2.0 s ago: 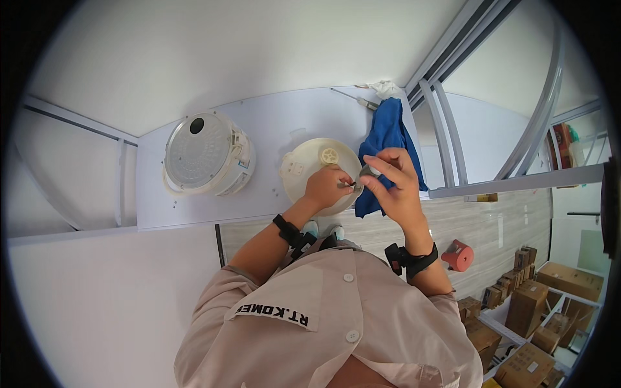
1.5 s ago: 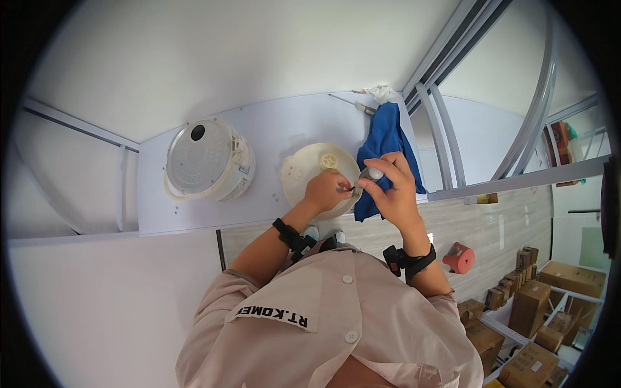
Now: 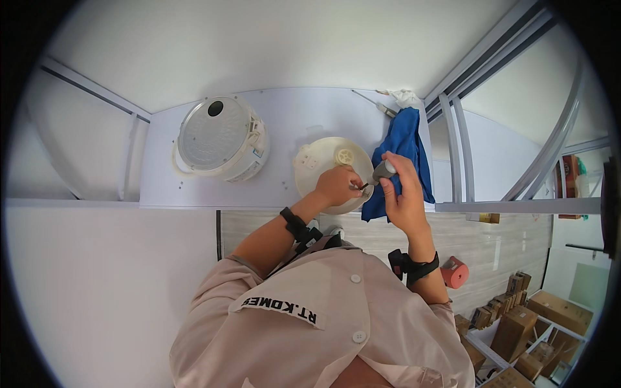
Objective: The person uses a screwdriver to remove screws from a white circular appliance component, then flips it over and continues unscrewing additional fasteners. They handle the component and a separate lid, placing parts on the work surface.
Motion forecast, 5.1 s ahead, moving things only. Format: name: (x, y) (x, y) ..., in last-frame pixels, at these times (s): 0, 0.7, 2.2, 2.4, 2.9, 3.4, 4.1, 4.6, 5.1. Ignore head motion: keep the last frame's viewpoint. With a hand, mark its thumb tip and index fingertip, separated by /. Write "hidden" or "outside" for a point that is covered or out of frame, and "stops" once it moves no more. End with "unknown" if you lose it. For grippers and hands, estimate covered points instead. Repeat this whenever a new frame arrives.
grey-handled screwdriver: (379, 175) (389, 172) (331, 152) (334, 151) (373, 165) (389, 181) (386, 177) (384, 178) (381, 177)
left hand: (360, 196)/(358, 189) (359, 193)/(357, 185) (285, 190)/(283, 185) (283, 192)/(279, 183) (342, 190)/(343, 182) (357, 193)/(355, 183) stops
right hand: (383, 180)/(386, 154) (396, 174)/(403, 149) (339, 156)/(345, 127) (342, 155)/(349, 126) (366, 170)/(385, 144) (385, 187)/(397, 167) (382, 182)/(393, 162) (376, 186)/(393, 167) (364, 182)/(390, 166)

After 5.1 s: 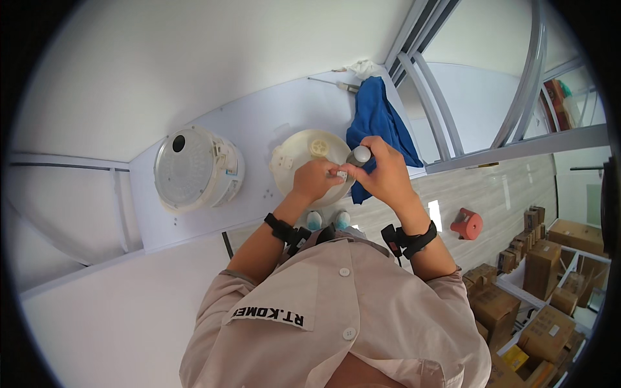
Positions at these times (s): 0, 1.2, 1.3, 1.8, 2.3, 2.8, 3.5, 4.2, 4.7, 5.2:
grey-handled screwdriver: (356, 159) (347, 156) (346, 155) (347, 155) (351, 158) (352, 154) (344, 159) (340, 159) stops
right hand: (341, 169)/(362, 146) (354, 156)/(343, 131) (347, 159)/(340, 134) (352, 152)/(344, 133) (351, 160)/(348, 136) (352, 159)/(350, 135) (343, 168)/(336, 138) (338, 163)/(328, 143) (336, 166)/(328, 148) (341, 164)/(329, 140)

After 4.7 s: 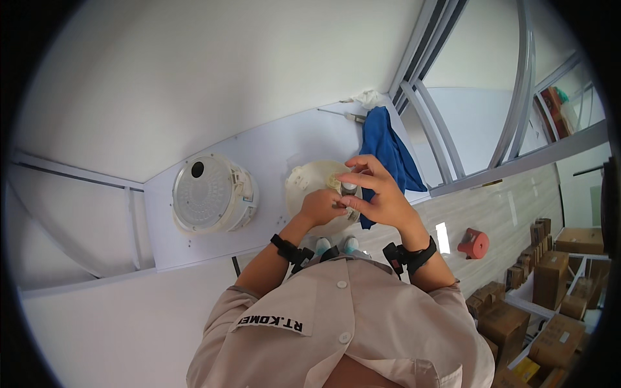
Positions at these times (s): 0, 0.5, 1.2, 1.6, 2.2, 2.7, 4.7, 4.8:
grey-handled screwdriver: (347, 190) (349, 192) (363, 175) (354, 166) (311, 181) (305, 187) (374, 191) (374, 190)
left hand: (345, 213)/(340, 208) (346, 213)/(340, 208) (342, 202)/(340, 198) (307, 205)/(307, 200) (289, 228)/(286, 225) (289, 226)/(286, 224) (343, 190)/(335, 174) (344, 191)/(335, 175)
right hand: (346, 194)/(338, 178) (350, 192)/(339, 170) (361, 179)/(367, 153) (356, 166)/(368, 138) (314, 181)/(319, 150) (308, 187)/(313, 157) (373, 190)/(379, 169) (373, 190)/(379, 169)

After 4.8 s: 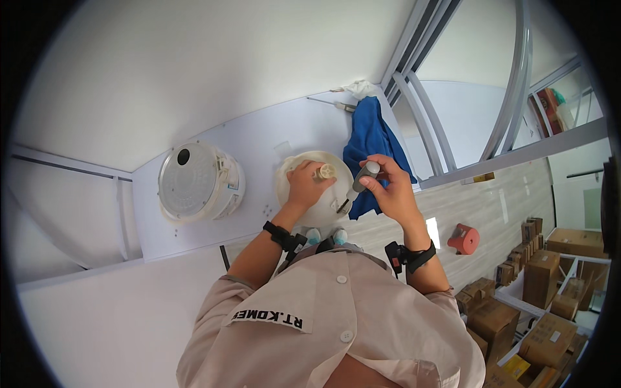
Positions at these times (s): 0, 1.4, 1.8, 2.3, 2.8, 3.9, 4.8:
grey-handled screwdriver: (362, 179) (372, 172) (374, 170) (354, 164) (273, 175) (305, 164) (364, 176)
small round cream vent cap: (326, 171) (327, 182) (327, 179) (287, 185) (250, 217) (241, 217) (238, 220)
left hand: (332, 181)/(323, 164) (331, 192)/(323, 177) (331, 189)/(323, 174) (297, 194)/(284, 179) (263, 221)/(248, 209) (254, 221)/(237, 221) (288, 195)/(274, 184)
right hand: (361, 179)/(367, 158) (372, 170)/(378, 150) (375, 167)/(382, 147) (354, 163)/(359, 142) (278, 171)/(275, 146) (310, 150)/(321, 136) (351, 180)/(361, 168)

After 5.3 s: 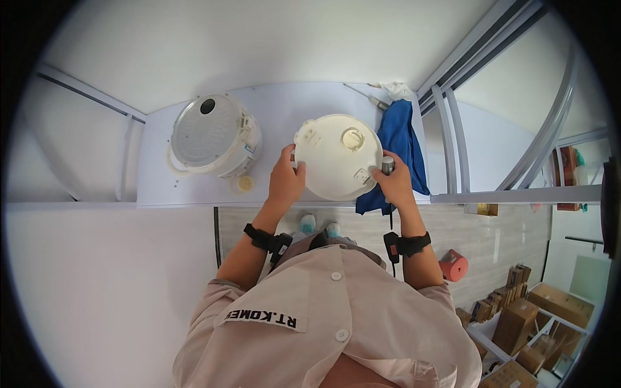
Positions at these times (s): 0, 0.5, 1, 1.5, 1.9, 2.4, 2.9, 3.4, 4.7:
grey-handled screwdriver: (388, 167) (377, 175) (366, 191) (341, 165) (333, 163) (358, 158) (404, 154) (407, 169) (413, 172)
white round plastic lid: (337, 157) (328, 148) (320, 157) (333, 158) (327, 153) (312, 151) (302, 145) (314, 147) (333, 128)
curved white lid handle: hidden (322, 134) (321, 142) (320, 154) (318, 156) (340, 148) (370, 155) stops
left hand: (303, 164)/(293, 147) (270, 132)/(298, 134) (291, 162)/(300, 141) (318, 175)/(320, 162) (315, 170)/(316, 158) (298, 163)/(295, 148) (291, 153)/(285, 141) (302, 149)/(290, 140) (322, 140)/(323, 126)
right hand: (372, 169)/(378, 154) (360, 177)/(360, 159) (357, 195)/(348, 180) (327, 171)/(332, 147) (322, 167)/(322, 146) (332, 162)/(342, 139) (376, 147)/(390, 129) (382, 161)/(398, 144) (387, 166)/(401, 149)

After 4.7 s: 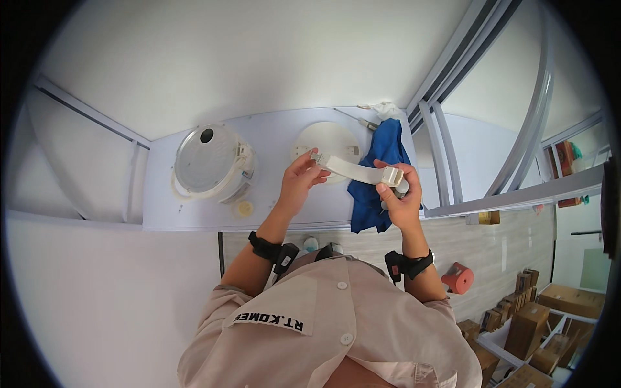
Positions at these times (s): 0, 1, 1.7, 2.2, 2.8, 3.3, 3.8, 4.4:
grey-handled screwdriver: (401, 188) (384, 193) (376, 195) (358, 184) (366, 170) (361, 170) (375, 168) (351, 195)
curved white lid handle: (358, 172) (336, 176) (337, 197) (323, 177) (339, 150) stops
left hand: (315, 164)/(316, 151) (296, 174)/(293, 171) (306, 192)/(298, 191) (302, 181)/(285, 166) (312, 186)/(307, 170) (279, 214)/(267, 202) (281, 211)/(271, 202) (292, 198)/(287, 196)
right hand: (376, 185)/(388, 167) (365, 195)/(368, 186) (361, 197)/(366, 194) (347, 192)/(352, 180) (352, 173)/(363, 166) (346, 172)/(364, 158) (355, 170)/(376, 151) (336, 200)/(341, 188)

